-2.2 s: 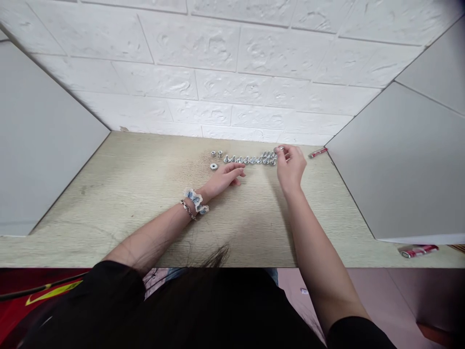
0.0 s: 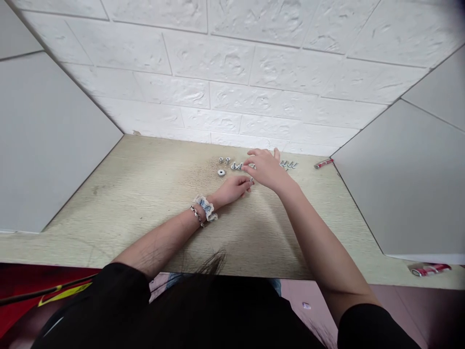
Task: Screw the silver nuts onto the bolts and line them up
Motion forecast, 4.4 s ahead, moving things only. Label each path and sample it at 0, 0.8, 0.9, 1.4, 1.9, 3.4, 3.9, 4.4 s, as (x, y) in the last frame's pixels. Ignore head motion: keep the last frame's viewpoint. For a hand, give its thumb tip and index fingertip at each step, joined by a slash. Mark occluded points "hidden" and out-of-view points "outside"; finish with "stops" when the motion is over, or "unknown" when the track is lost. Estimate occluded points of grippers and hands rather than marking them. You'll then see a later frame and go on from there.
flat silver washer: hidden hidden (223, 166) (252, 169) (247, 177) hidden (248, 178) (248, 177)
silver nut: hidden hidden hidden hidden hidden hidden (235, 162) (252, 175)
left hand: (254, 182)/(251, 191) (250, 189)/(258, 184) (252, 188)/(256, 187) (250, 176)/(250, 183) (252, 182)/(250, 184) (248, 184)/(252, 180) (251, 183)/(251, 185) (252, 184)/(251, 186)
right hand: (243, 167)/(242, 170) (222, 173)/(221, 171) (224, 171)/(223, 168) (250, 175)/(246, 175) (237, 163)/(236, 159) (225, 165)/(222, 169) (237, 162)/(235, 162) (253, 179)/(251, 177)

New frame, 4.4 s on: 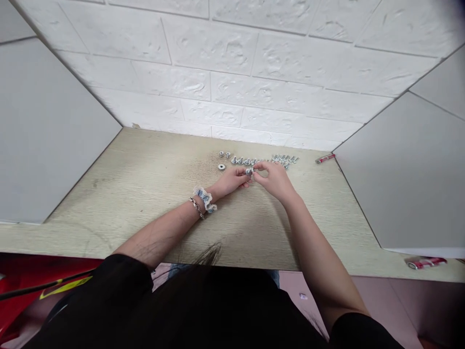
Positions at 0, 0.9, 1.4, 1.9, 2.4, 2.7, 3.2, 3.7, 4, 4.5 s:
left hand: (252, 178)/(252, 181) (252, 181)/(257, 170) (253, 176)/(253, 183) (253, 178)/(253, 184) (254, 178)/(253, 183) (254, 179)/(252, 185) (255, 184)/(254, 190) (257, 178)/(255, 184) stops

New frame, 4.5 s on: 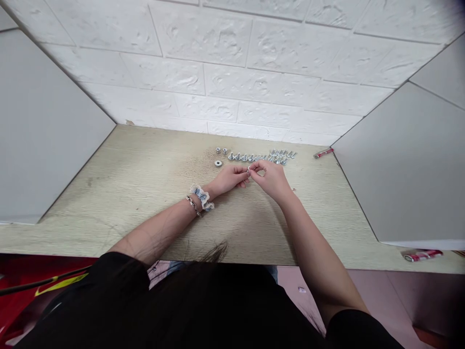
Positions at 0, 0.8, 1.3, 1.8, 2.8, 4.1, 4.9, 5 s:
left hand: (252, 175)/(250, 181) (253, 175)/(251, 182) (249, 183)/(248, 191) (253, 173)/(249, 182) (248, 183)/(248, 191) (252, 175)/(249, 184) (253, 169)/(250, 175) (254, 169)/(250, 175)
right hand: (251, 172)/(248, 172) (251, 171)/(246, 173) (242, 168)/(242, 163) (242, 169)/(237, 164) (238, 171)/(236, 163) (242, 170)/(241, 162) (249, 167)/(244, 164) (249, 167)/(244, 165)

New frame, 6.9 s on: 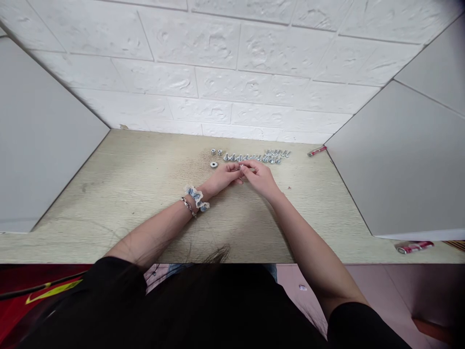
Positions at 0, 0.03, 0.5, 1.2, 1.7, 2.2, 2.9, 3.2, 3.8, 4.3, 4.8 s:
left hand: (249, 172)/(247, 175) (248, 171)/(246, 174) (247, 177)/(245, 179) (248, 172)/(244, 173) (248, 173)/(245, 175) (248, 179)/(248, 180) (247, 174)/(245, 176) (247, 171)/(246, 171) (247, 185)/(248, 184) (246, 183)/(246, 183) (248, 175)/(247, 172)
right hand: (242, 167)/(236, 165) (242, 167)/(236, 165) (239, 170)/(239, 167) (243, 168)/(238, 166) (242, 168)/(241, 164) (238, 171)/(244, 172) (237, 165)/(232, 163) (242, 166)/(238, 166) (236, 172)/(235, 163) (235, 168)/(232, 167) (241, 168)/(238, 168)

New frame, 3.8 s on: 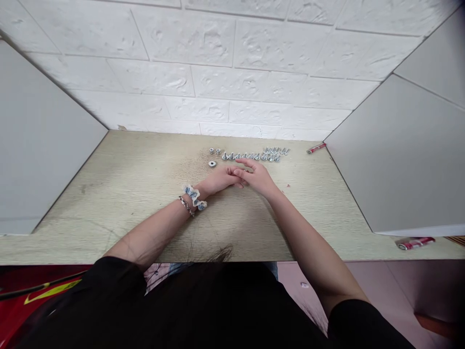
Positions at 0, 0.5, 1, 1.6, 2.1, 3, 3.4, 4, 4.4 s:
left hand: (245, 184)/(247, 183) (245, 182)/(245, 181) (246, 173)/(246, 170) (247, 177)/(247, 177) (246, 184)/(247, 184) (247, 177)/(248, 178) (246, 181)/(247, 180) (246, 173)/(249, 171) (248, 174)/(249, 173)
right hand: (234, 170)/(233, 162) (233, 167)/(231, 165) (240, 167)/(237, 166) (240, 170)/(244, 171) (233, 171)/(233, 165) (240, 170)/(239, 168) (236, 171)/(235, 167) (244, 166)/(239, 169) (240, 169)/(239, 168)

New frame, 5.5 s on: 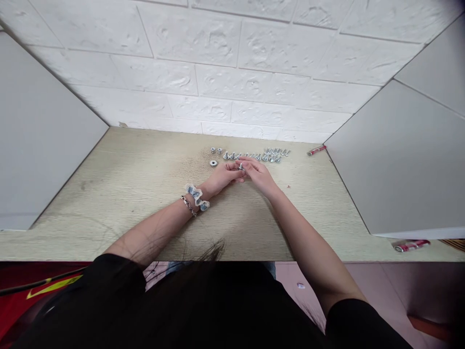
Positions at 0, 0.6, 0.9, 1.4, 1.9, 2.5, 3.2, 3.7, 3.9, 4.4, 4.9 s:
left hand: (249, 174)/(249, 172) (249, 174)/(250, 168) (248, 173)/(249, 167) (248, 175)/(248, 171) (247, 178)/(246, 179) (251, 182)/(253, 178) (244, 164)/(246, 167) (248, 167)/(245, 179) (250, 171)/(244, 183) (240, 160)/(243, 166) (242, 164)/(241, 154)
right hand: (242, 161)/(234, 164) (243, 162)/(240, 169) (245, 165)/(241, 169) (243, 169)/(241, 170) (240, 172)/(243, 170) (253, 153)/(242, 170) (242, 165)/(236, 164) (237, 174)/(239, 170) (238, 179)/(237, 173) (239, 170)/(237, 169) (238, 171)/(236, 167)

